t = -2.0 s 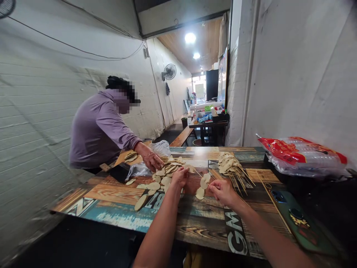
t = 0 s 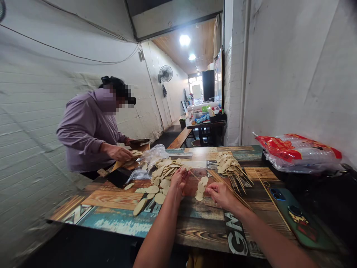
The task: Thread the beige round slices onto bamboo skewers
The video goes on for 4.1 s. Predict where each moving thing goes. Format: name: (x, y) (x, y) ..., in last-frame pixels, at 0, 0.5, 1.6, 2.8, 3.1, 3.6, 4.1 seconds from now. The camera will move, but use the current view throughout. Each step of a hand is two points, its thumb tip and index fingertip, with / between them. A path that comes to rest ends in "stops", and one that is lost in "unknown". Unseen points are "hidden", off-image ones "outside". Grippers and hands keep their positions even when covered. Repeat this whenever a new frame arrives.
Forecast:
beige round slice: (186, 170) (185, 170) (186, 169) (191, 166) stops

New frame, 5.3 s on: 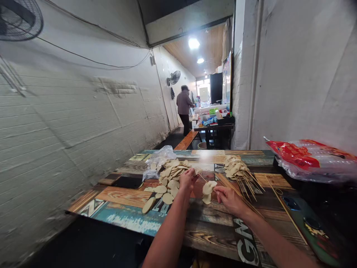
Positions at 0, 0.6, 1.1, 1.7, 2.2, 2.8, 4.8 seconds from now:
bamboo skewer with beige slices: (209, 186) (209, 186) (209, 185) (210, 184) (214, 181) (218, 174) (215, 174)
beige round slice: hidden (197, 170) (197, 170) (203, 175) (211, 179) (215, 176) (214, 178)
right hand: (216, 193)/(216, 200) (214, 191)/(213, 197) (212, 189)/(212, 194) (212, 189)/(212, 194) (216, 185)/(213, 190) (220, 180)/(218, 186) (220, 181)/(218, 186)

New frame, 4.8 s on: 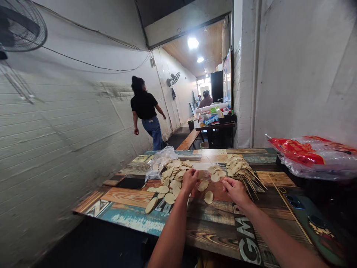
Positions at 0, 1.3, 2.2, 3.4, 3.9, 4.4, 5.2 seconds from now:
bamboo skewer with beige slices: (216, 173) (210, 183) (209, 183) hidden (208, 183) stops
beige round slice: (215, 177) (209, 188) (209, 188) hidden hidden hidden hidden
beige round slice: (199, 175) (196, 166) (198, 167) (197, 169) (196, 168) (197, 168) (201, 169)
left hand: (200, 171)/(199, 174) (197, 166)/(195, 166) (198, 168)/(195, 168) (200, 169)/(196, 168) (195, 166)/(193, 167) (196, 167)/(194, 168) (200, 167)/(197, 168)
right hand: (221, 180)/(219, 185) (215, 189)/(217, 197) (214, 189)/(216, 197) unknown

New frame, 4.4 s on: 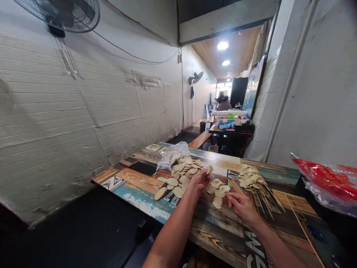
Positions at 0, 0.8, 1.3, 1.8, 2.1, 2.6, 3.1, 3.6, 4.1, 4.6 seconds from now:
bamboo skewer with beige slices: (220, 188) (220, 187) (221, 187) (220, 187) (222, 185) (223, 184) (222, 185) (229, 181) (223, 183) (219, 186)
beige round slice: (209, 170) (214, 172) (214, 172) (214, 173) (216, 174) (216, 173) (216, 175) (224, 173) (217, 174) (213, 179)
beige round slice: (211, 190) (211, 190) (211, 190) (211, 190) (211, 190) (211, 190) (211, 190) (214, 189) (208, 172) (206, 167)
left hand: (208, 169)/(206, 169) (213, 170)/(210, 170) (212, 169)/(212, 171) (213, 170)/(213, 172) (216, 171)/(217, 173) (218, 172)/(217, 173) (214, 169)/(215, 171) (214, 186)/(210, 185) (211, 172)/(208, 173) (205, 167)/(203, 166)
right hand: (225, 196)/(224, 198) (226, 194)/(225, 199) (226, 194)/(225, 200) (225, 193)/(224, 200) (226, 193)/(224, 199) (228, 193)/(224, 196) (228, 193)/(226, 198) (232, 188)/(230, 193) (230, 192)/(228, 197) (228, 197)/(227, 204)

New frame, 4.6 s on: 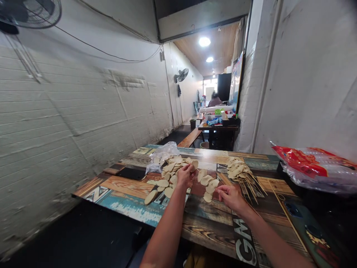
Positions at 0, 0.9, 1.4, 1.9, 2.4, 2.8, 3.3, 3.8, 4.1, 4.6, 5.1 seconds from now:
beige round slice: (194, 165) (196, 166) (196, 165) (199, 166) (200, 168) stops
left hand: (194, 164)/(192, 164) (195, 164)/(194, 165) (196, 163)/(194, 165) (197, 166)/(196, 165) (200, 166)/(197, 166) (198, 165)/(197, 167) (197, 164)/(194, 168) (196, 164)/(194, 168) (197, 164)/(194, 167) (196, 163)/(195, 167) (199, 164)/(199, 166)

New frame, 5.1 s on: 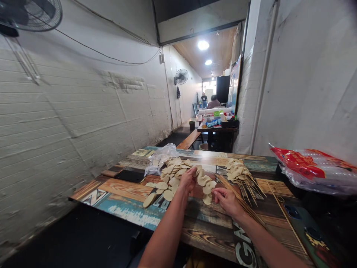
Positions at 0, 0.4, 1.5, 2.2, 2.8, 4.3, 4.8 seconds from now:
bamboo skewer with beige slices: (206, 182) (209, 179) (209, 176) (209, 171) (210, 172) (207, 179) (205, 178)
beige round slice: (199, 171) (201, 169) (204, 167) (205, 163) (207, 163) (203, 170) (201, 170)
right hand: (212, 190)/(212, 199) (213, 188)/(212, 193) (214, 185)/(213, 191) (215, 187)/(213, 193) (215, 186)/(214, 194) (212, 192)/(210, 198) (212, 192)/(210, 198)

